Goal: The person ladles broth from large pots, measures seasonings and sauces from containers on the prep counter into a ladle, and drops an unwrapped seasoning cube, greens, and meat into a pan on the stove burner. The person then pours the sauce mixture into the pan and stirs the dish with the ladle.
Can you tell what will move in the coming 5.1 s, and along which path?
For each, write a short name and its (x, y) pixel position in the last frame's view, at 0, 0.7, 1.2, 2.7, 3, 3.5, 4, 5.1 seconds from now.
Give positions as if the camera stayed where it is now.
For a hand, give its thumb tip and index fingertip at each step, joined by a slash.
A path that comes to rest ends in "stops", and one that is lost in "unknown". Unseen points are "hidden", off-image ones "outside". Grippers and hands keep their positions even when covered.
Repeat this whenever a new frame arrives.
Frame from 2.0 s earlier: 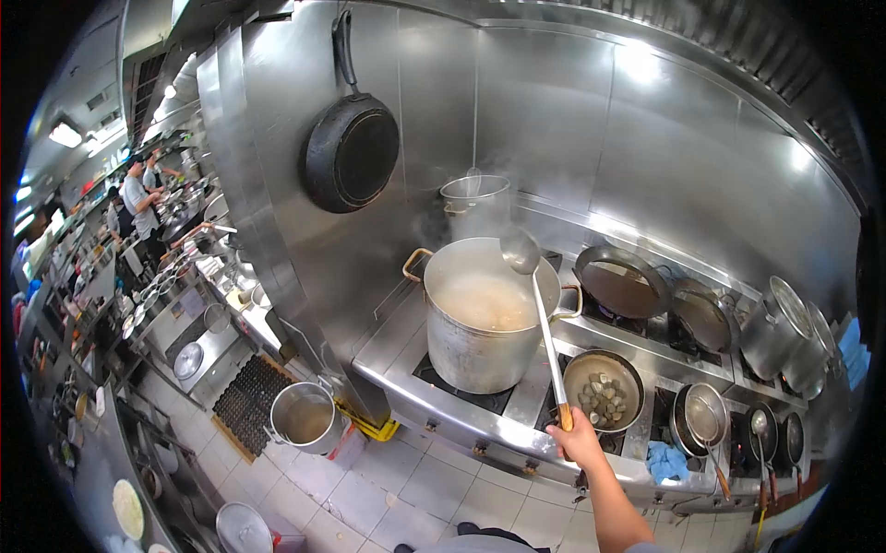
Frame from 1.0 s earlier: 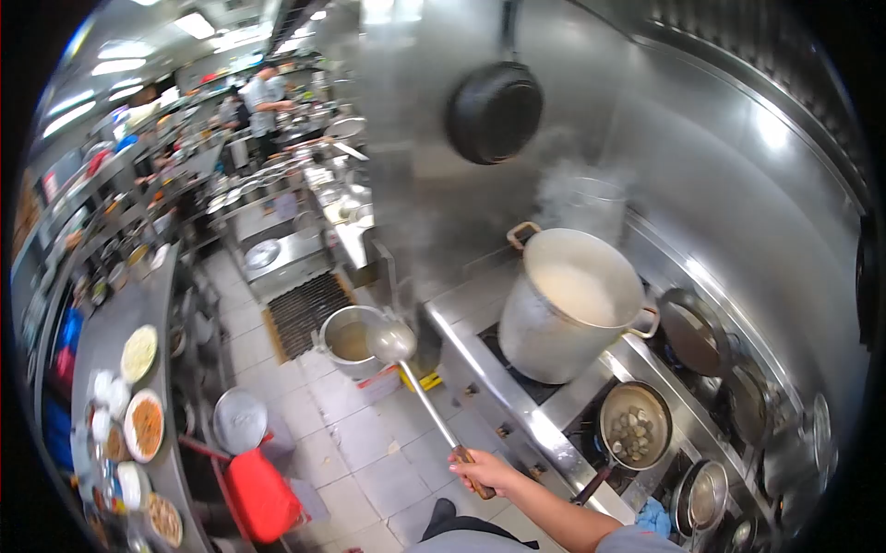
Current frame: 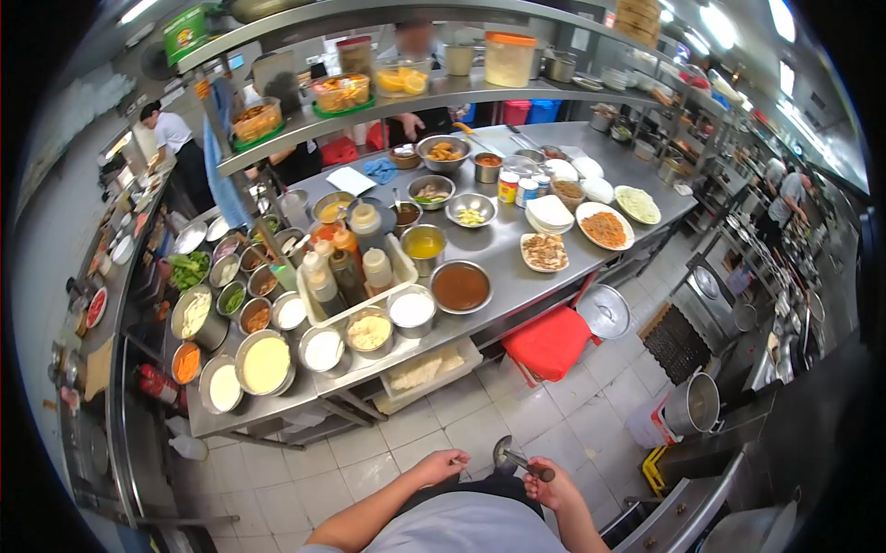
long steel ladle with wooden handle: (518, 460) (462, 434) (415, 457) (469, 424) (503, 402) (542, 384) (575, 481) outside
left hand: (464, 464)/(466, 455) (465, 441)/(464, 423) (408, 457)/(402, 449) (467, 423)/(460, 419) (507, 408)/(506, 396) (545, 427)/(558, 420) (493, 439)/(508, 436) (514, 504)/(513, 498)
right hand: (540, 455)/(534, 462) (475, 416)/(463, 427) (566, 426)/(573, 429) (545, 404)/(545, 408) (540, 388)/(539, 405) (552, 414)/(548, 430) (522, 515)/(521, 517) outside

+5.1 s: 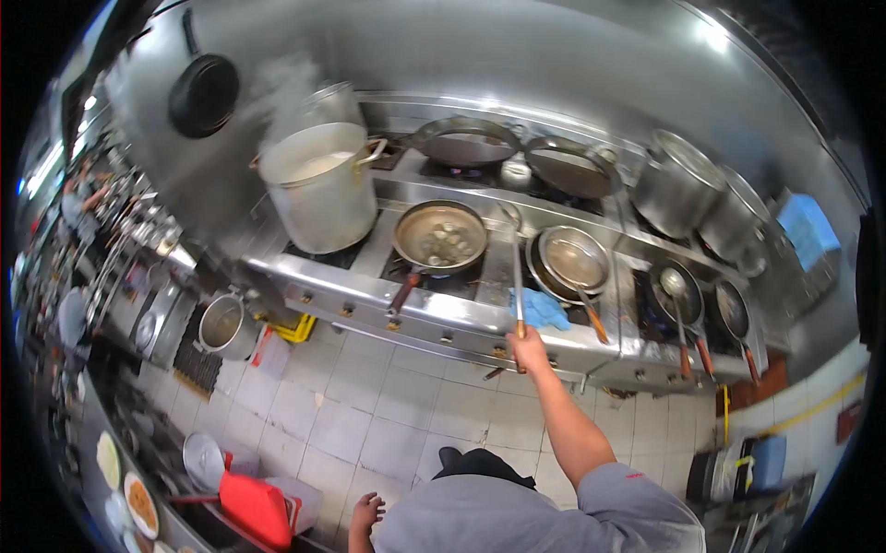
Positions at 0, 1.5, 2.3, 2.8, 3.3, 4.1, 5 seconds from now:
long steel ladle with wooden handle: (518, 276) (520, 302) stops
long steel ladle with wooden handle: (678, 315) (678, 315) (694, 328) (699, 340) (741, 332) (736, 337) (777, 330)
black frying pan with wooden handle: (674, 294) (674, 294) (674, 294) (675, 291) (680, 294) (699, 311) (725, 324)
black frying pan with pale residue and wooden handle: (730, 310) (730, 310) (730, 310) (730, 310) (730, 310) (734, 310) (773, 300)
left hand: (381, 495)/(379, 492) (460, 524)/(462, 525) (702, 362)/(697, 368) (696, 348)/(692, 348) (692, 350)/(689, 345) (721, 372)/(715, 367) (743, 358)/(739, 359)
right hand: (508, 332)/(514, 329) (663, 474)/(655, 475) (720, 372)/(724, 358) (726, 397)/(730, 379) (743, 385)/(744, 385) (747, 362)/(741, 359) (788, 371)/(781, 366)

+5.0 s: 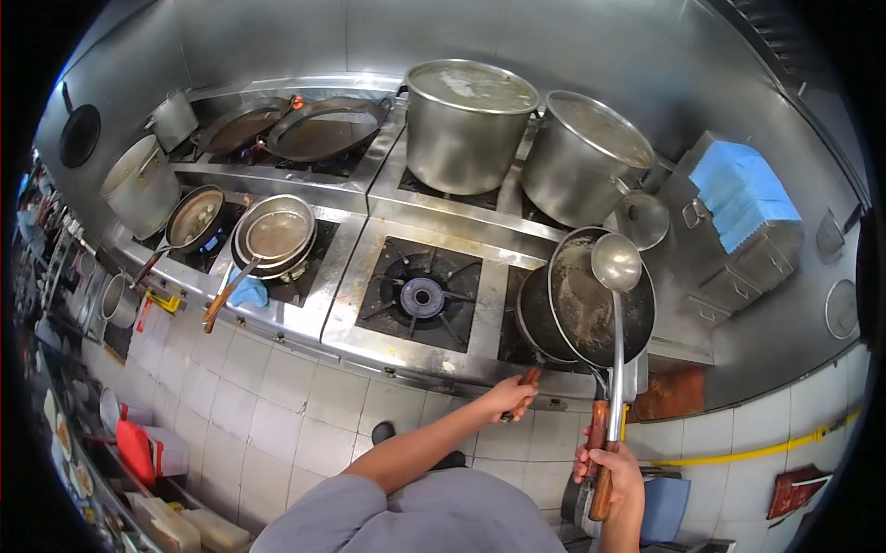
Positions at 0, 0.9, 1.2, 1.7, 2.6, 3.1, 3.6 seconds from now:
long steel ladle with wooden handle: (617, 353) (444, 317) (472, 326) (625, 212) (612, 152) (616, 150) (622, 147)
black frying pan with wooden handle: (545, 321) (566, 311) stops
black frying pan with pale residue and wooden handle: (601, 297) (422, 268) (422, 265) (429, 266) (424, 274) stops
left hand: (537, 387)/(536, 384) (387, 368)/(389, 365) (383, 365)/(394, 366) (424, 353)/(435, 359) (370, 371)/(387, 371) unknown
right hand: (594, 450)/(589, 430) (416, 370)/(414, 366) (447, 378)/(451, 375) (600, 286)/(606, 272) (634, 176)/(632, 179) unknown

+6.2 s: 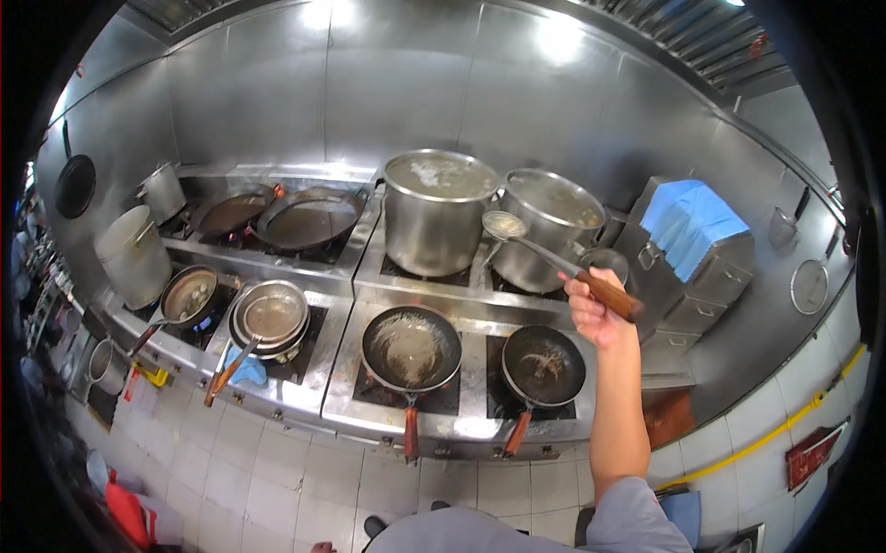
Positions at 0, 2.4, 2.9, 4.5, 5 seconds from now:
long steel ladle with wooden handle: (547, 254) (528, 233) (423, 392) hidden hidden
left hand: (327, 540)/(327, 539) (291, 521)/(293, 524) (289, 528)/(290, 528) unknown
right hand: (596, 267)/(570, 273) (575, 248)/(544, 258) (454, 425)/(443, 420) unknown

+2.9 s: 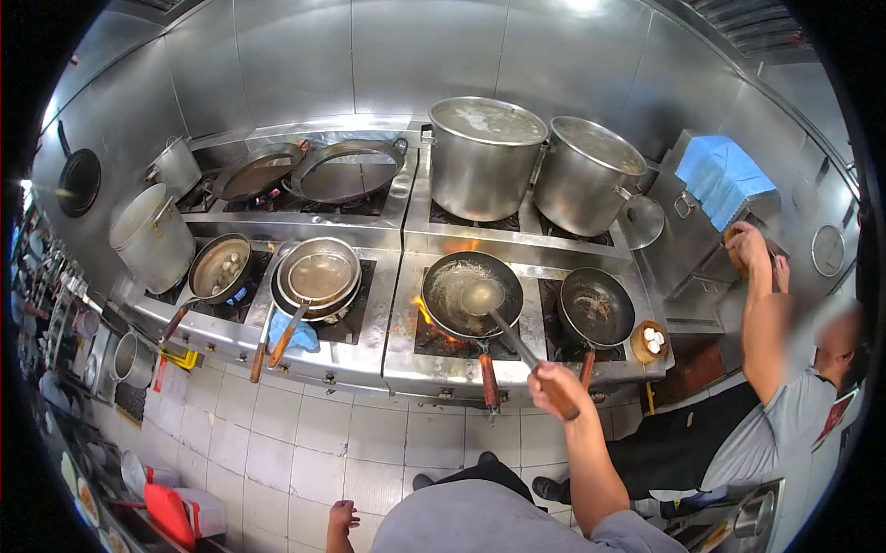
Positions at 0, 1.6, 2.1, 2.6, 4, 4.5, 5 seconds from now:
long steel ladle with wooden handle: (509, 336) hidden hidden (599, 198) (512, 304) (275, 463) outside

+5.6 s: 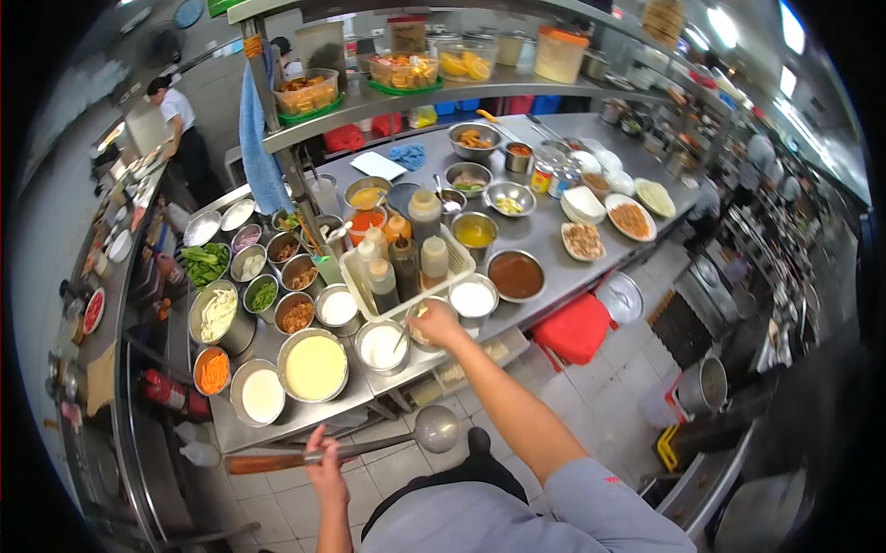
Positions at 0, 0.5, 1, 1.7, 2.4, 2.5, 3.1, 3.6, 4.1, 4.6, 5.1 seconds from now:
long steel ladle with wooden handle: (363, 448) (357, 490) (336, 474) (347, 438) (357, 414) (357, 415) (354, 416) (353, 412) (338, 434) (330, 423) (300, 464)
small metal spoon: (401, 336) (395, 336) (473, 280) (488, 295) (504, 281) (504, 282) (508, 286) (457, 295) (454, 313) (433, 313) (390, 331)
left hand: (336, 442)/(328, 426) (309, 522)/(292, 510) (284, 513)/(262, 497) (294, 465)/(274, 448) (297, 445)/(277, 427) (298, 444)/(278, 426) (299, 442)/(281, 425) (303, 436)/(285, 417) (289, 464)/(269, 446) (284, 444)/(267, 429) (252, 494)/(235, 477)
right hand: (406, 318)/(420, 305) (412, 334)/(405, 330) (508, 264)/(500, 268) (513, 268)/(508, 276) (536, 254)/(529, 262) (537, 255)/(530, 262) (543, 260)/(536, 267) (477, 279)/(476, 285) (461, 287)/(460, 294) (465, 269)/(459, 280) (401, 315)/(402, 316)

